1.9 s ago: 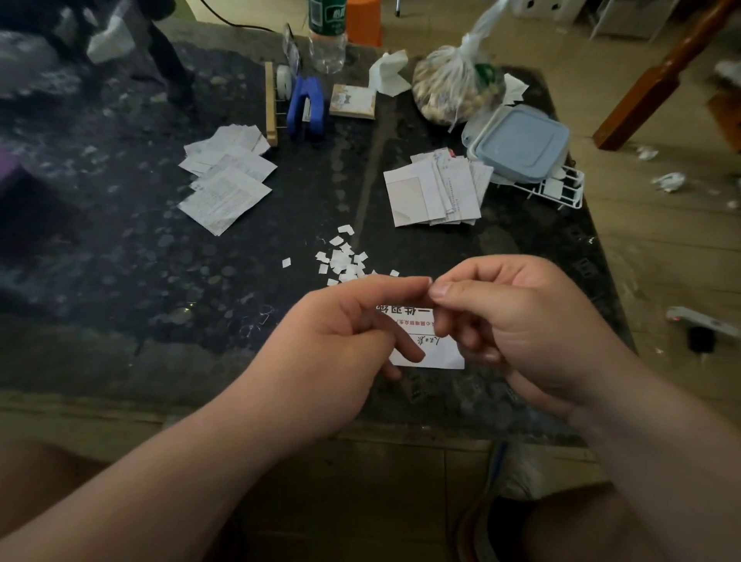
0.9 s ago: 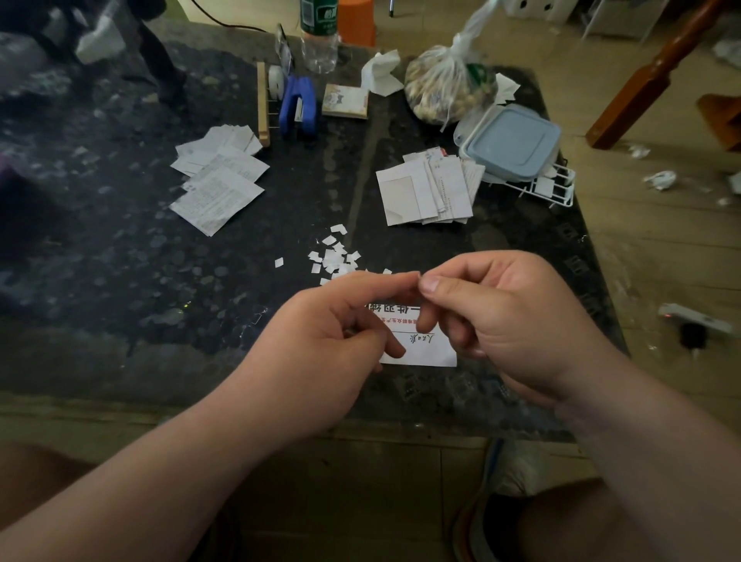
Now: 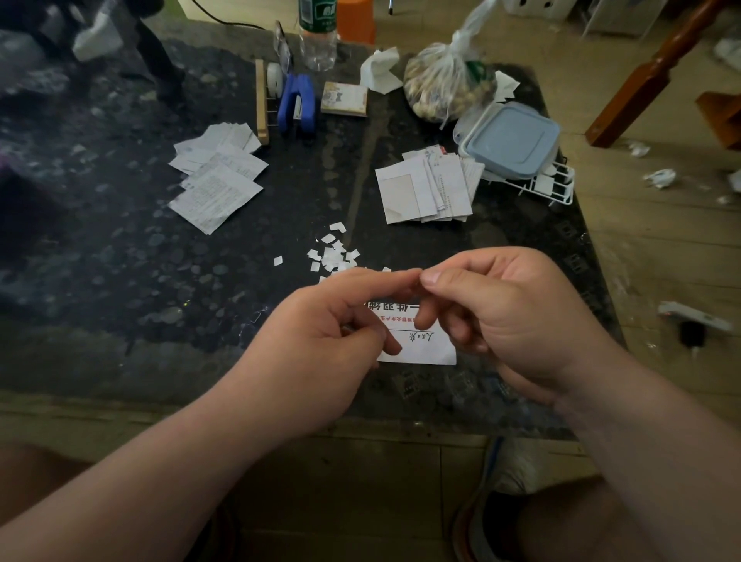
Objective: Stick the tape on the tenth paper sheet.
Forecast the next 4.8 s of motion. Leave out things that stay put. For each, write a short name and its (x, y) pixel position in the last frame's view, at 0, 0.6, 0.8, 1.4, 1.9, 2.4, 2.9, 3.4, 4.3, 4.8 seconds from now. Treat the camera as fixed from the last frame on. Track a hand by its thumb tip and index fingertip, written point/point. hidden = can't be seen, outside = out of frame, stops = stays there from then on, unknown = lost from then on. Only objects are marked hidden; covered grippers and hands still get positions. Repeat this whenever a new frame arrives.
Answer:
small white tape piece: hidden hidden (419, 282) (418, 278) (420, 276) (422, 280) (419, 275) (395, 288) hidden hidden
left hand: (370, 327)/(428, 277) (372, 321)/(423, 279) (371, 323)/(424, 275) (371, 325)/(418, 266) (374, 319)/(419, 265) (373, 319)/(421, 272) (398, 334)/(426, 274) (397, 294)/(404, 286) (233, 240)/(253, 269) (333, 324)/(330, 312)
right hand: (426, 275)/(410, 296) (426, 279)/(408, 300) (428, 280)/(410, 297) (420, 279)/(410, 295) (429, 280)/(414, 295) (425, 290)/(420, 303) (421, 287)/(413, 297) (406, 286)/(405, 305) (360, 254)/(349, 250) (396, 347)/(413, 333)

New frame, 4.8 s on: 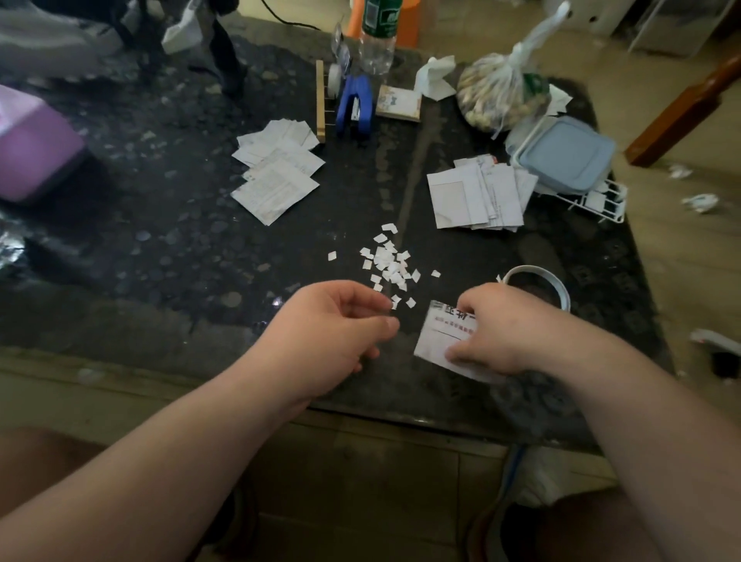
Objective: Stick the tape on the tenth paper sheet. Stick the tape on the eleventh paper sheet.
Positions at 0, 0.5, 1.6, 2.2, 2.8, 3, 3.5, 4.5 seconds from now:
paper sheet with red and black headline print: (454, 341) (495, 337) (473, 300) (495, 331) (533, 331) (536, 330) (548, 326) (475, 301)
left hand: (395, 321)/(393, 309) (448, 319)/(441, 281) (434, 269)/(422, 232) (463, 306)/(447, 266) (475, 323)/(503, 296) (472, 316)/(503, 302) (496, 328)/(494, 306) (451, 298)/(453, 291)
right hand: (445, 349)/(463, 336) (483, 329)/(484, 333) (508, 353)/(484, 343) (489, 314)/(474, 308) (512, 319)/(504, 342) (516, 317)/(507, 335) (519, 319)/(536, 336) (449, 308)/(473, 302)

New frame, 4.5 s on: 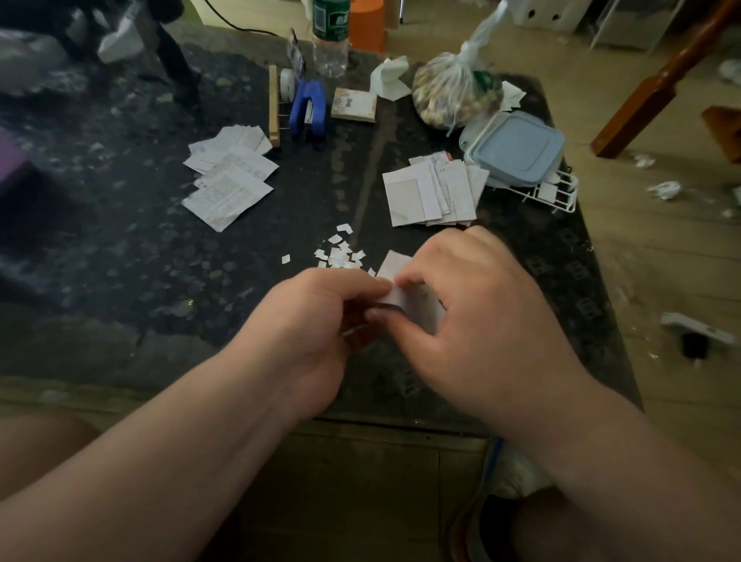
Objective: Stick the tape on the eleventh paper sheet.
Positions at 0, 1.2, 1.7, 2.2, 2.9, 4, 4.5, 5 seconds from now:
paper sheet with red and black headline print: (413, 295) (430, 309) (412, 308) (394, 291) (292, 268) (141, 231) (319, 284) (406, 269)
paper sheet with dense small text: (227, 198) (227, 198) (227, 198) (227, 198) (227, 198) (211, 156) (367, 302) (434, 348)
left hand: (387, 294)/(391, 287) (388, 278)/(379, 294) (386, 290)/(401, 303) (375, 275)/(382, 281) (278, 266)/(291, 269) (97, 212)/(91, 190) (289, 270)/(282, 258) (404, 301)/(393, 287)
right hand: (381, 304)/(405, 296) (439, 249)/(429, 259) (430, 252)/(423, 269) (413, 279)/(406, 288) (312, 260)/(306, 269) (227, 163)/(229, 165) (353, 256)/(343, 241) (439, 286)/(420, 300)

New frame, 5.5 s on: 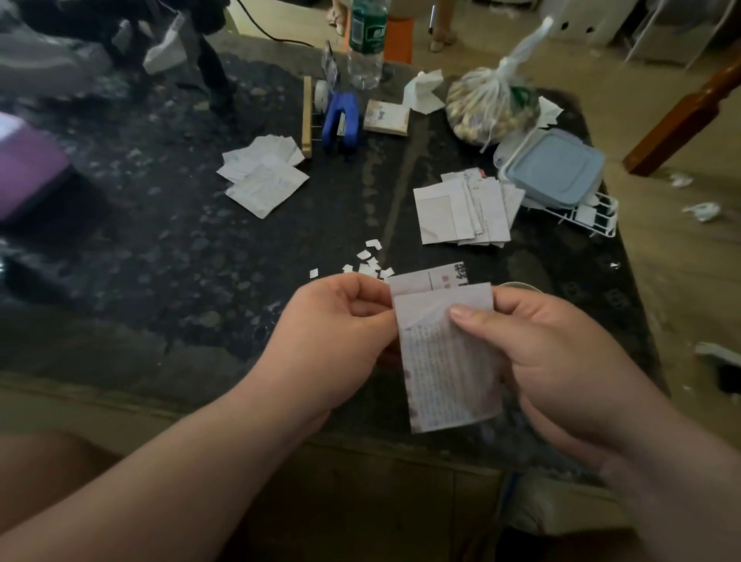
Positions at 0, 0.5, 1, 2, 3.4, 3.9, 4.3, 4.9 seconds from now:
paper sheet with red and black headline print: (431, 282) (403, 353) (410, 366) (410, 373) (450, 411) (449, 419) (454, 392) (461, 358)
paper sheet with dense small text: (449, 357) (454, 360) (460, 362) (467, 361) (487, 375) (487, 375) (465, 375) (438, 308)
left hand: (417, 313)/(410, 306) (413, 331)/(409, 326) (415, 331)/(415, 331) (405, 294)/(430, 288) (423, 303)/(454, 287) (427, 315)/(451, 296) (419, 319)/(426, 313) (395, 318)/(415, 325)
right hand: (455, 310)/(430, 307) (449, 313)/(428, 313) (451, 314)/(426, 311) (456, 310)/(423, 306) (474, 309)/(450, 312) (475, 312)/(440, 314) (452, 316)/(436, 317) (520, 373)/(445, 340)

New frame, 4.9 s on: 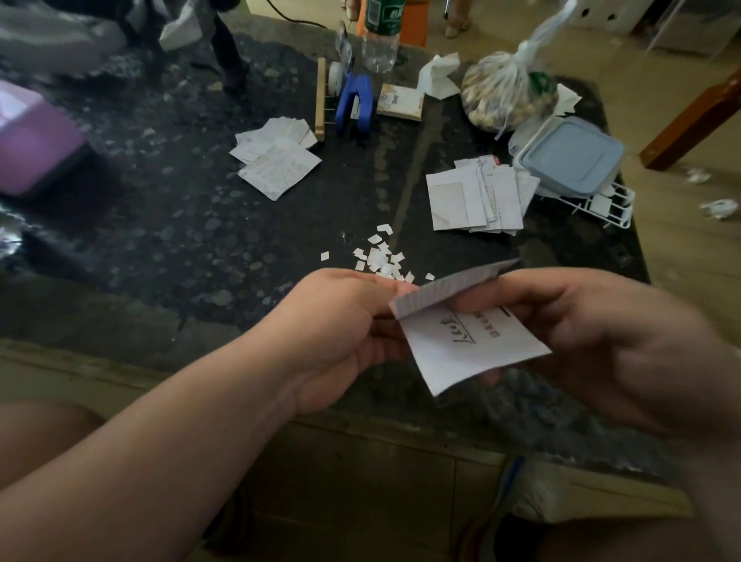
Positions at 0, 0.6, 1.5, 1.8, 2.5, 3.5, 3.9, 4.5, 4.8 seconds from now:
paper sheet with red and black headline print: (472, 338) (492, 270) (495, 301) (498, 299) (505, 321) (462, 321) (453, 329) (451, 290) (456, 282)
paper sheet with dense small text: (452, 289) (454, 234) hidden hidden hidden hidden hidden hidden hidden
left hand: (406, 299)/(426, 307) (424, 324)/(438, 324) (446, 293)/(477, 265) (447, 292)/(482, 257) (477, 322)/(512, 255) (434, 281)/(447, 309) (452, 305)/(458, 315) (436, 288)/(412, 347) (413, 277)/(375, 337)
right hand: (533, 352)/(459, 317) (480, 300)/(461, 274) (484, 267)/(481, 258) (481, 261)/(479, 253) (497, 265)/(503, 224) (486, 254)/(487, 281) (455, 294)/(436, 315) (480, 311)/(490, 363) (497, 309)/(494, 359)

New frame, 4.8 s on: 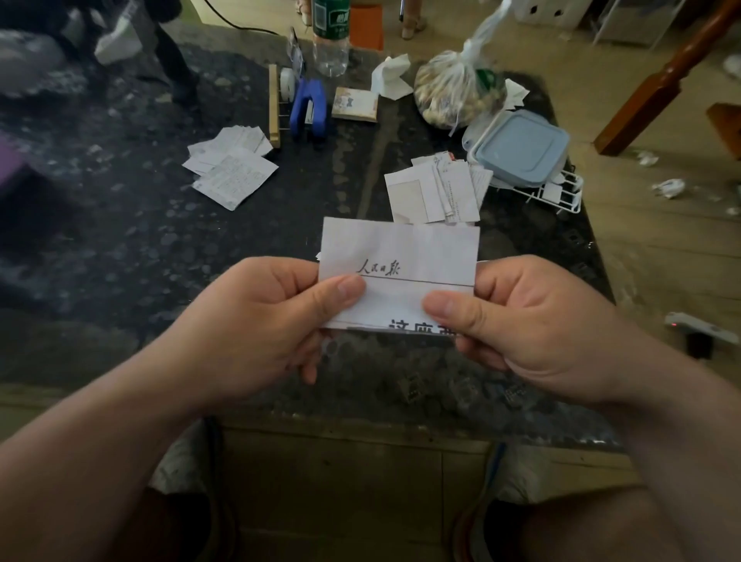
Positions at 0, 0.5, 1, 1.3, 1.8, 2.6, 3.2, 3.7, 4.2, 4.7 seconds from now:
paper sheet with dense small text: hidden (392, 327) (393, 337) (396, 296) (432, 196) stops
thin white tape roll: (482, 272) (482, 272) (482, 272) (482, 272) (482, 272) (414, 312) (404, 317) (434, 305) (451, 298) (475, 338)
small white tape piece: hidden hidden hidden hidden hidden hidden (398, 258) (381, 256) (368, 254) (404, 301)
left hand: (356, 275)/(327, 339) (322, 245)/(360, 310) (365, 299)/(345, 318) (353, 250)/(326, 275) (342, 207)/(327, 246) (399, 291)/(407, 269) (401, 271)/(407, 253) (391, 265)/(399, 269) (370, 263)/(376, 269) (414, 304)/(411, 313)
right hand: (437, 300)/(439, 349) (440, 314)/(408, 297) (429, 303)/(423, 323) (433, 261)/(432, 281) (478, 220)/(488, 219) (408, 318)/(419, 326) (412, 276)/(388, 283) (389, 267)/(393, 299) (438, 294)/(444, 285) (420, 265)/(424, 287)

